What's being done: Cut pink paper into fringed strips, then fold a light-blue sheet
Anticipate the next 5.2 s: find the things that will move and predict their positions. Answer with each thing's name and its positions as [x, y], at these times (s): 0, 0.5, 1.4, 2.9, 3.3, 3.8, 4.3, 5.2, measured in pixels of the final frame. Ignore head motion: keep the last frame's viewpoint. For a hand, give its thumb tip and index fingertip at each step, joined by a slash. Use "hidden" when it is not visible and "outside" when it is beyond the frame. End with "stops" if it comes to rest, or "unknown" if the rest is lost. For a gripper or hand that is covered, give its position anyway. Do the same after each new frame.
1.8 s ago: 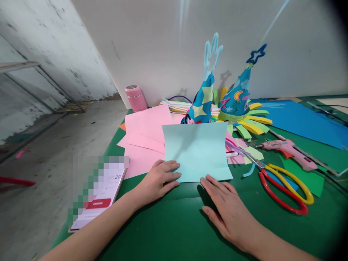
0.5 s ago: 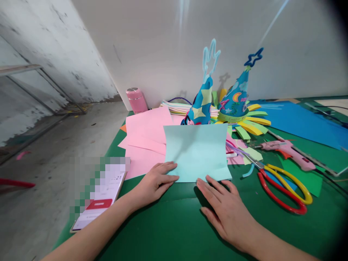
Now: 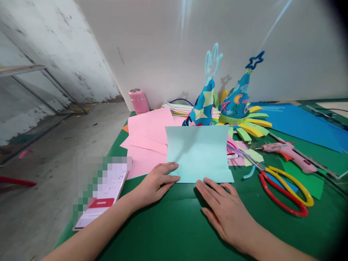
left hand: [172, 182]/[182, 179] [160, 182]/[171, 178] [194, 235]/[197, 190] [174, 179]/[171, 183] [174, 179]/[171, 183] [177, 177]/[173, 181] [177, 177]/[173, 180] [176, 176]/[172, 176]

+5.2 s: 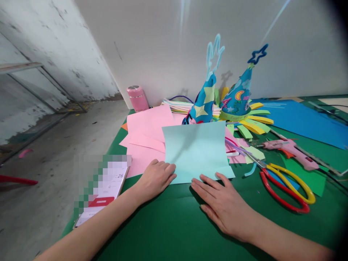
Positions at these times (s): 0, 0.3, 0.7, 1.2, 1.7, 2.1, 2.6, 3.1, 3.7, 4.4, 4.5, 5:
left hand: [176, 174]/[172, 175] [172, 172]/[170, 172] [197, 213]/[193, 183] [198, 222]/[191, 184] [184, 216]/[176, 185] [172, 209]/[162, 186] [195, 214]/[191, 183] [194, 213]/[192, 184] [193, 213]/[193, 184] [187, 210]/[182, 187] [184, 209]/[179, 187] [171, 202]/[173, 188]
right hand: [204, 206]/[191, 187] [196, 206]/[188, 186] [196, 206]/[188, 186] [196, 205]/[188, 185] [197, 206]/[190, 185] [197, 206]/[190, 186] [198, 205]/[190, 184] [225, 216]/[218, 182] [218, 210]/[209, 182] [210, 213]/[202, 183] [210, 212]/[202, 183] [235, 203]/[231, 176]

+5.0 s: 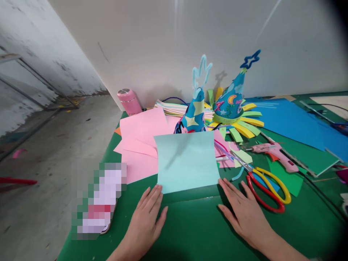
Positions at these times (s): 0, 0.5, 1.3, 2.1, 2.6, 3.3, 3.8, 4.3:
light-blue paper sheet: [187, 162] [187, 161] [206, 210] [185, 214] [185, 216] [194, 216] stops
left hand: [165, 209]/[167, 195] [187, 196]/[184, 181] [176, 188]/[165, 200] [171, 184]/[166, 193] [172, 185]/[167, 193] [181, 177]/[180, 180] [182, 178]/[178, 181] [177, 179]/[173, 181]
right hand: [222, 206]/[220, 183] [206, 185]/[199, 177] unknown

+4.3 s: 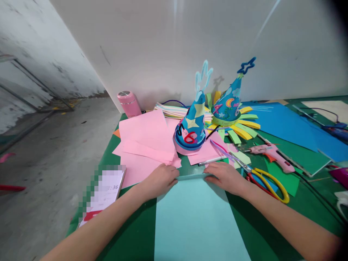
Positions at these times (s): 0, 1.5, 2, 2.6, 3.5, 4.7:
left hand: [177, 180]/[174, 183] [177, 182]/[180, 184] [178, 184]/[181, 186] [169, 190]/[172, 193] [193, 198]/[191, 182] [191, 199]/[191, 183]
right hand: [206, 178]/[205, 176] [201, 179]/[196, 177] [202, 180]/[196, 178] [208, 184]/[198, 181] [212, 187]/[200, 185] [217, 195]/[201, 187]

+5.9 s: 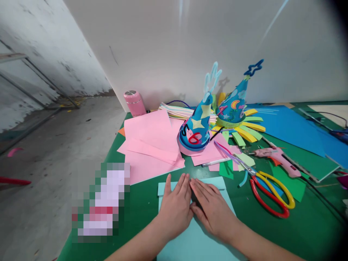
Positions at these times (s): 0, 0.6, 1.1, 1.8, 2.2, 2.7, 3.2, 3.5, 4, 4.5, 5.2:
light-blue paper sheet: [198, 220] [196, 223] [195, 224] [199, 218] [199, 219] [198, 218] [197, 220] [198, 221] [200, 221] [198, 222] [201, 185]
right hand: [195, 208]/[190, 185] [195, 209]/[190, 186] [194, 209]/[189, 187] [209, 200]/[205, 180] [222, 198]/[220, 176] [195, 210]/[190, 186] [194, 213]/[190, 185] [195, 209]/[189, 186] [222, 199]/[217, 178] [206, 187]/[204, 179] [224, 170]/[214, 168]

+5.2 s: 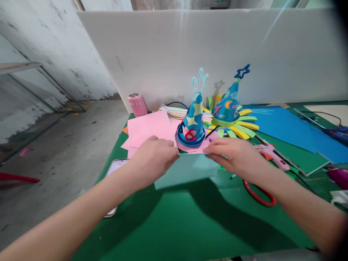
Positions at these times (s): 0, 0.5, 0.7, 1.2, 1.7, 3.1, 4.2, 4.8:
left hand: [176, 159]/[172, 163] [175, 194]/[182, 187] [175, 194]/[182, 189] [176, 189]/[176, 194] [177, 178]/[173, 185] [177, 178]/[171, 181] [176, 180]/[181, 178] [191, 208]/[195, 180]
right hand: [210, 157]/[203, 157] [211, 192]/[199, 188] [208, 193]/[198, 187] [205, 190]/[199, 188] [203, 177]/[198, 170] [204, 177]/[206, 171] stops

